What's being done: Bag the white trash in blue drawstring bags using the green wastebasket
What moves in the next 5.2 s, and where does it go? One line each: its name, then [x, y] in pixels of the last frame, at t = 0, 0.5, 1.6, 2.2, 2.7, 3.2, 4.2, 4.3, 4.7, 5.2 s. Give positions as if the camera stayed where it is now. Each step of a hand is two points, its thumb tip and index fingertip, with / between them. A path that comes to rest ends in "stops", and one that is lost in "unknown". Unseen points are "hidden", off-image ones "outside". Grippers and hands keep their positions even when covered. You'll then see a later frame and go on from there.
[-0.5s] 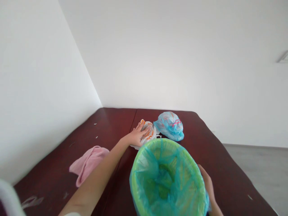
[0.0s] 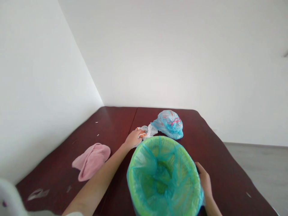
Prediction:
blue drawstring bag: [163, 177] [163, 177] [163, 177] [163, 177] [163, 177] [163, 177] [167, 192] [167, 191] [169, 191] [168, 180]
white and orange plastic bag: [149, 135] [163, 151] outside hidden [153, 211] outside outside stops

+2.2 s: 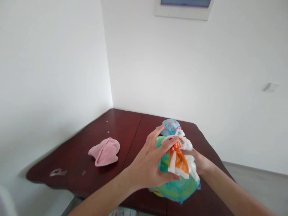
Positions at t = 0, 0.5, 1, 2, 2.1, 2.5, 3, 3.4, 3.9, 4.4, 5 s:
blue drawstring bag: [176, 186] [176, 186] [176, 186] [171, 179] [172, 178] [174, 176] [175, 165] [174, 167] [169, 164] [168, 164] [167, 161]
white and orange plastic bag: [180, 157] [170, 162] [168, 168] [167, 155] stops
left hand: [180, 182]/[178, 139] [171, 168]/[173, 148] [170, 166]/[178, 161] [140, 173]/[148, 165] [141, 175]/[148, 168] [148, 177]/[156, 178] [149, 160]/[150, 163] [145, 152]/[145, 153] [147, 153]/[147, 144] [150, 145]/[150, 138] [155, 141]/[155, 133]
right hand: [175, 152]/[170, 150] [169, 159]/[163, 146] [205, 163]/[200, 158] [198, 193]/[195, 186] [199, 194]/[195, 187] [200, 193]/[193, 186] [201, 177]/[198, 175] [201, 170]/[197, 167] [194, 173]/[194, 160] [190, 163]/[189, 157] [185, 155]/[186, 152]

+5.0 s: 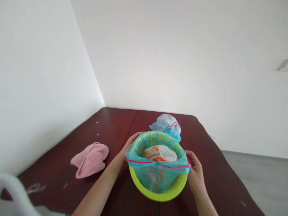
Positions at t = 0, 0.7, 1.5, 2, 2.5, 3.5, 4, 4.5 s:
blue drawstring bag: [158, 168] [160, 163] [159, 162] [159, 163] [160, 166] [168, 186] [172, 212] outside
left hand: [142, 145]/[144, 134] [141, 135]/[143, 129] [127, 153]/[129, 148] [129, 157]/[129, 150] [112, 150]/[113, 146] [136, 159]/[129, 153] [167, 144]/[167, 142] [184, 186]/[178, 158]
right hand: [179, 159]/[181, 154] [196, 152]/[188, 145] [193, 163]/[198, 154] [196, 169]/[199, 161] [208, 168]/[209, 164] [228, 195]/[232, 187] [194, 174]/[184, 171] [199, 179]/[169, 170]

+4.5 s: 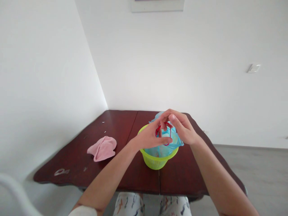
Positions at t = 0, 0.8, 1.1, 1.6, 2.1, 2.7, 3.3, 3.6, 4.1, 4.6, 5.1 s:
blue drawstring bag: [163, 143] [157, 142] [158, 140] [154, 142] [154, 142] [151, 142] [151, 143] [150, 141] [154, 142] [154, 143] [151, 142]
left hand: [171, 139]/[168, 128] [159, 114]/[160, 122] [158, 113]/[160, 121] [157, 113]/[160, 122] [159, 116]/[162, 125] [150, 125]/[147, 131] [154, 121]/[150, 132] [155, 121]/[152, 131] [153, 118]/[156, 128] [158, 129]/[154, 133] [150, 119]/[150, 127]
right hand: [169, 114]/[161, 123] [163, 123]/[163, 125] [164, 124]/[166, 127] [157, 131]/[158, 133] [156, 130]/[155, 131] [153, 131]/[153, 132] [157, 129]/[158, 133] [159, 129]/[159, 133] [162, 131]/[163, 134] [163, 135]/[163, 125] [157, 143]/[151, 140]

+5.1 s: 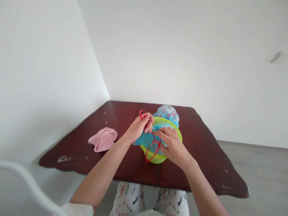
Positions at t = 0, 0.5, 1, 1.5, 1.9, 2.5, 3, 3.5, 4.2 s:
blue drawstring bag: [152, 139] [161, 143] [161, 146] [160, 141] [163, 137] [157, 144] [156, 143] [159, 146] [156, 142]
left hand: [152, 114]/[152, 123] [164, 146]/[162, 134] [171, 140]/[159, 139] [160, 118]/[159, 131] [158, 114]/[157, 128] [170, 137]/[164, 123] [158, 120]/[166, 130] [162, 128]/[165, 137] [153, 111]/[164, 123]
right hand: [158, 140]/[152, 136] [172, 128]/[166, 130] [167, 129]/[161, 132] [153, 142]/[161, 123] [148, 138]/[148, 132] [158, 133]/[154, 137] [164, 132]/[159, 133] [158, 135]/[154, 131] [165, 133]/[166, 136]

